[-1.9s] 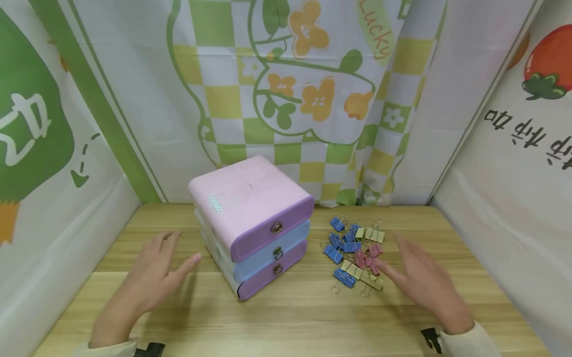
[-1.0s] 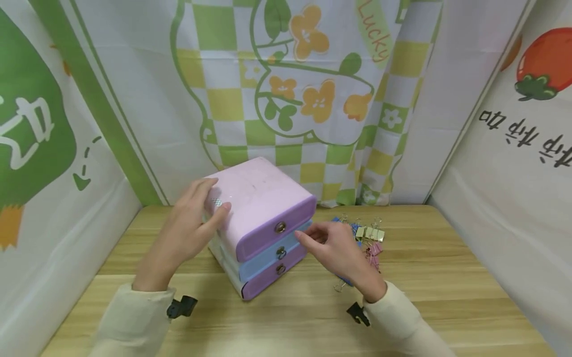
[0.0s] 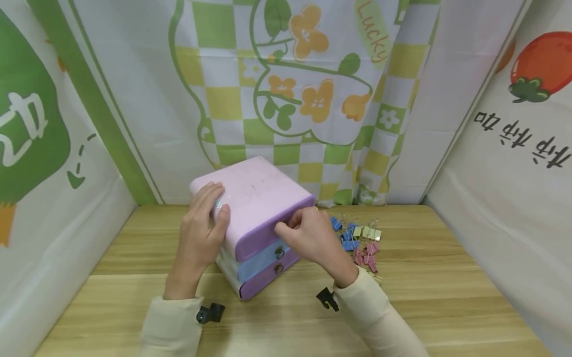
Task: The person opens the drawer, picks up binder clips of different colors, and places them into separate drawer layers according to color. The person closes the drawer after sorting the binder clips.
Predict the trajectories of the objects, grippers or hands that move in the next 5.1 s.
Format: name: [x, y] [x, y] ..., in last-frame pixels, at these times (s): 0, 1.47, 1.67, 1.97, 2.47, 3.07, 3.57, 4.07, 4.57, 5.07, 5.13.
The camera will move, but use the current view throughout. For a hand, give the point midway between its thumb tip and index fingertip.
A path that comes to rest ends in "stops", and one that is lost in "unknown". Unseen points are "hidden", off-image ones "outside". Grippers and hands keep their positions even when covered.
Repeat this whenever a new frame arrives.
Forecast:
purple drawer with ring pull: [271, 232] [280, 234] [281, 237] [284, 238] [287, 243] [281, 253] stops
blue binder clip: [344, 275] [344, 275] [344, 275] [344, 275] [344, 275] [344, 275] [344, 275] [344, 275] [337, 271] [336, 283] [336, 284]
right hand: [283, 233] [282, 241] [285, 244] [290, 249] [296, 257] [304, 266] [325, 260] [330, 273] [330, 272] [331, 277] [330, 278]

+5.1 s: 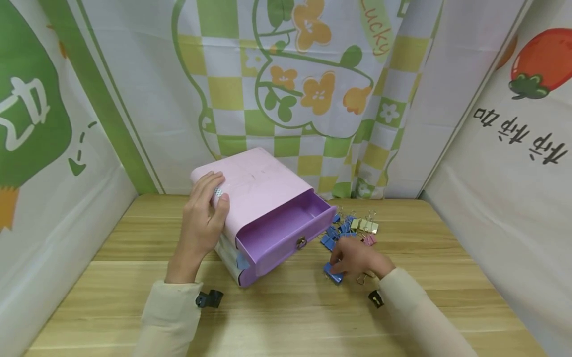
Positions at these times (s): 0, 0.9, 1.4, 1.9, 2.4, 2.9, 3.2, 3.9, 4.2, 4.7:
blue binder clip: [333, 274] [343, 215] [334, 193] [292, 209] [266, 235] [258, 248] [259, 247] stops
right hand: [327, 269] [339, 212] [330, 190] [288, 205] [260, 231] [254, 247] [259, 247] [297, 198] [330, 180] [338, 210]

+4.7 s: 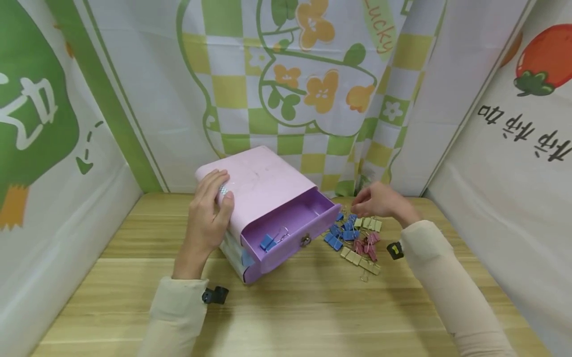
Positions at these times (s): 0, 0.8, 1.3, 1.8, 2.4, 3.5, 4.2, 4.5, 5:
blue binder clip: [333, 242] [329, 245] [321, 249] [325, 236] [340, 208] [314, 198] [286, 229] [276, 236] [271, 241]
right hand: [341, 208] [322, 231] [314, 236] [321, 224] [336, 201] [311, 190] [284, 220] [274, 227] [272, 232]

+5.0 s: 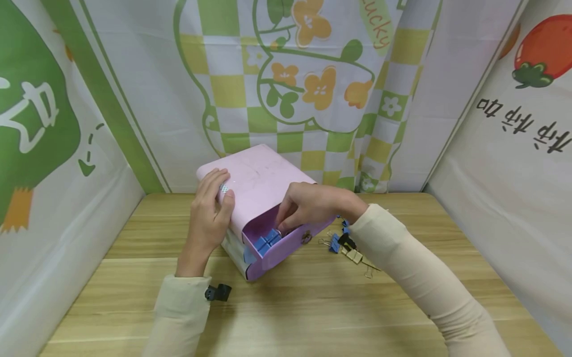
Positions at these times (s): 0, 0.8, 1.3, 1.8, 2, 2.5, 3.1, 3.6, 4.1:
blue binder clip: [335, 244] [335, 244] [335, 244] [335, 244] [335, 244] [335, 244] [330, 242] [332, 228] [341, 205]
right hand: [272, 229] [323, 177] [341, 196] [332, 220] [321, 223] [317, 226] [319, 224] [328, 221] [336, 203]

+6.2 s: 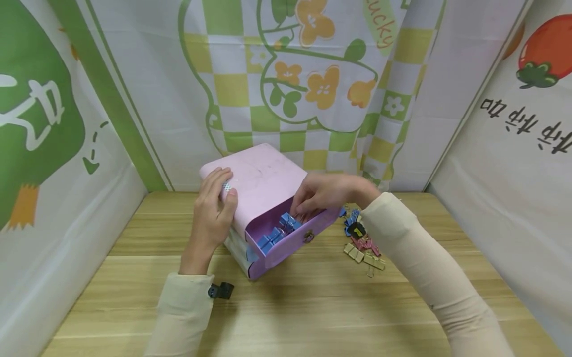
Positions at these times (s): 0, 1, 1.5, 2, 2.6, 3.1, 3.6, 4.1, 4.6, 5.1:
blue binder clip: [354, 230] [354, 230] [354, 230] [354, 230] [354, 230] [354, 230] [352, 233] [342, 246] [335, 239] [344, 213]
right hand: [288, 213] [307, 204] [324, 174] [341, 188] [344, 209] [345, 219] [344, 224] [335, 235] [333, 229] [341, 206]

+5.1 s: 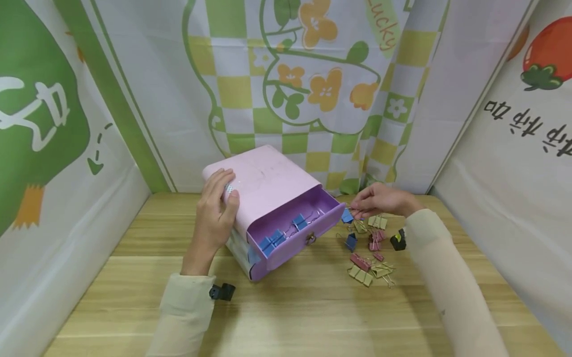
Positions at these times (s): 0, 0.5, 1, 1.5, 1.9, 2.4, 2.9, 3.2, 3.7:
blue binder clip: [346, 215] [350, 183] [330, 185] [317, 203] [317, 203] [308, 215] stops
right hand: [343, 208] [349, 179] [329, 178] [313, 193] [312, 193] [303, 203] [300, 207] [301, 206] [317, 184]

